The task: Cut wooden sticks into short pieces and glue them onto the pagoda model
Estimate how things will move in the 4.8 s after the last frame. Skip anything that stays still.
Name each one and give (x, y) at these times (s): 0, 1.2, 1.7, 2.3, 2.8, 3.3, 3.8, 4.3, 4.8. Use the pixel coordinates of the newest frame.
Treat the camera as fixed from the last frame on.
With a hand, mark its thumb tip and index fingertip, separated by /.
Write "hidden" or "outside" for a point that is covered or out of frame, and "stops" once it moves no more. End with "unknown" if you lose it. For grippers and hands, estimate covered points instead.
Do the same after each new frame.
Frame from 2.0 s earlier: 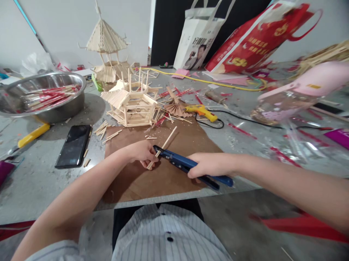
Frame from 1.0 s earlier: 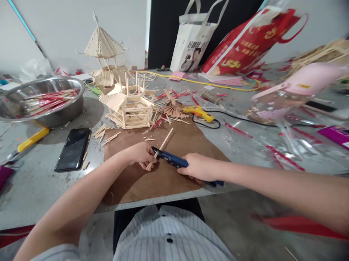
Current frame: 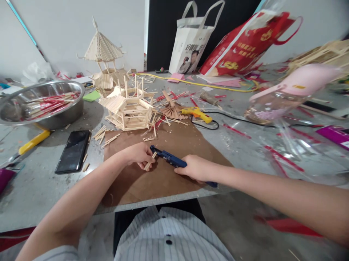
blue-handled cutters: (180, 164) (195, 134) stops
wooden stick piece: (155, 130) (155, 130) (166, 124) (162, 137) (162, 139) (159, 140) (155, 139) stops
left hand: (156, 164)/(153, 166) (110, 136)/(109, 136) (108, 136)/(109, 136) (142, 140)/(140, 144) (157, 148)/(153, 153) stops
right hand: (175, 171)/(185, 175) (168, 136)/(167, 138) (170, 122)/(168, 123) (171, 128)/(171, 129) (165, 137)/(164, 136) (162, 139)/(160, 137) (161, 139)/(157, 138) (188, 147)/(196, 125) (196, 143)/(196, 128)

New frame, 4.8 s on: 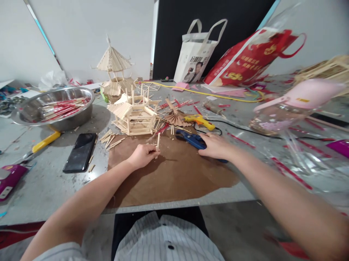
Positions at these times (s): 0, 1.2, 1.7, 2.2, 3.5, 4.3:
blue-handled cutters: (197, 143) (184, 170) (185, 170) (182, 171) (181, 173) hidden
wooden stick piece: (158, 143) (160, 160) (161, 161) (161, 162) (161, 161) (157, 167)
left hand: (159, 153)/(158, 157) (161, 168)/(160, 169) stops
right hand: (200, 150)/(200, 136) (188, 176)/(191, 178) (187, 176)/(190, 180) (180, 176)/(189, 181) (178, 157)/(191, 183) unknown

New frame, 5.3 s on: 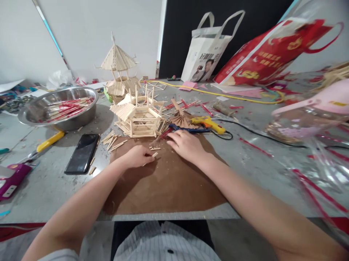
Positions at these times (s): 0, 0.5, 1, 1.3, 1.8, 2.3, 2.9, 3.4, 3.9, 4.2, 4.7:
unfinished hexagonal pagoda model: (139, 117) (139, 117) (139, 117) (139, 117) (139, 117) (138, 118) (141, 125) stops
wooden stick piece: (152, 157) (151, 161) (145, 147) (146, 147) (152, 145) (134, 145) hidden hidden hidden hidden hidden
left hand: (155, 159)/(150, 163) (157, 161)/(152, 167) (151, 145)/(148, 151) (151, 147)/(150, 151) (150, 148)/(149, 153) (133, 147)/(134, 152) (122, 140)/(124, 146) (120, 140)/(122, 145) (121, 151)/(119, 155) (113, 146)/(112, 150) (116, 138)/(116, 136)
right hand: (169, 142)/(169, 136) (160, 141)/(161, 142) (160, 142)/(156, 141) (158, 143)/(153, 136) (153, 129)/(156, 124) (153, 131)/(154, 131) (159, 137)/(159, 138) (164, 138)/(164, 135) (180, 140)/(178, 141) (182, 138)/(180, 139) (214, 126)/(217, 125)

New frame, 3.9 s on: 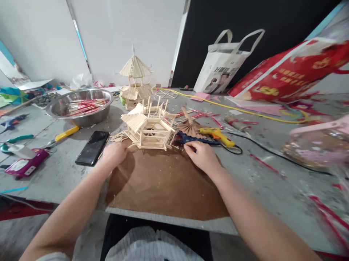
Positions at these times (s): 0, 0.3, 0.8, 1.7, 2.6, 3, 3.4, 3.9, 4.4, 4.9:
yellow hot glue gun: (217, 134) (217, 134) (216, 133) (216, 132) (218, 130) (219, 129) (215, 128) (189, 115) (179, 121) (176, 122)
short wooden stick: hidden hidden (124, 135) (142, 147) (144, 143) (155, 137) (154, 137) (150, 136) (153, 136) (153, 137)
left hand: (128, 150)/(125, 153) (121, 144)/(119, 147) (125, 136)/(125, 134) (143, 151)/(146, 150) (149, 150)/(146, 144) (159, 138)/(154, 141) (157, 144)/(156, 141) (154, 143)/(151, 142) (157, 144)/(156, 148) (157, 144)/(155, 149)
right hand: (186, 147)/(183, 147) (189, 145)/(186, 146) (223, 138)/(227, 136) (222, 140)/(228, 137) unknown

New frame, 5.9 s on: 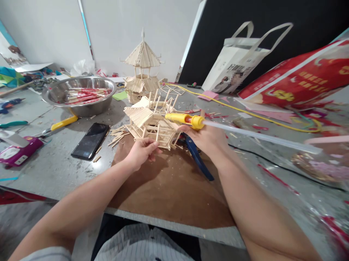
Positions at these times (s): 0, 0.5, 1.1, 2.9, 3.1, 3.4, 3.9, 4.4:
yellow hot glue gun: (185, 120) (188, 119) (189, 123) (192, 115) (189, 117) (188, 117) (190, 115) (187, 116)
short wooden stick: (158, 133) (158, 134) (156, 131) (161, 124) stops
left hand: (161, 142)/(158, 147) (162, 142)/(158, 147) (160, 140)/(156, 147) (162, 133)/(160, 139) stops
right hand: (179, 127)/(186, 125) (183, 125)/(188, 121) (185, 128)/(186, 133) (189, 119)/(186, 124) (186, 121)/(182, 124) (182, 122)/(182, 126) (185, 120)/(183, 125) (182, 122)/(182, 125)

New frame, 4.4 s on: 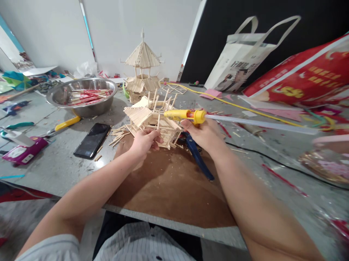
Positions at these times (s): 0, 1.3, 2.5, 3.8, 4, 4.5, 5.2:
yellow hot glue gun: (185, 115) (201, 109) (196, 114) (212, 107) (213, 106) (212, 107) (187, 117)
short wooden stick: (159, 121) (158, 123) (152, 123) (150, 123) (150, 123) (150, 123) hidden
left hand: (161, 131)/(159, 136) (153, 134)/(156, 137) (150, 140)/(151, 134) (111, 131)/(112, 132) (111, 131)/(112, 131) (110, 129)/(109, 129) (151, 131)/(151, 131)
right hand: (180, 121)/(181, 124) (202, 106)/(191, 118) (200, 113)/(188, 120) (212, 106)/(202, 109) (214, 106)/(202, 109) (208, 108)/(200, 108) (180, 126)/(185, 132)

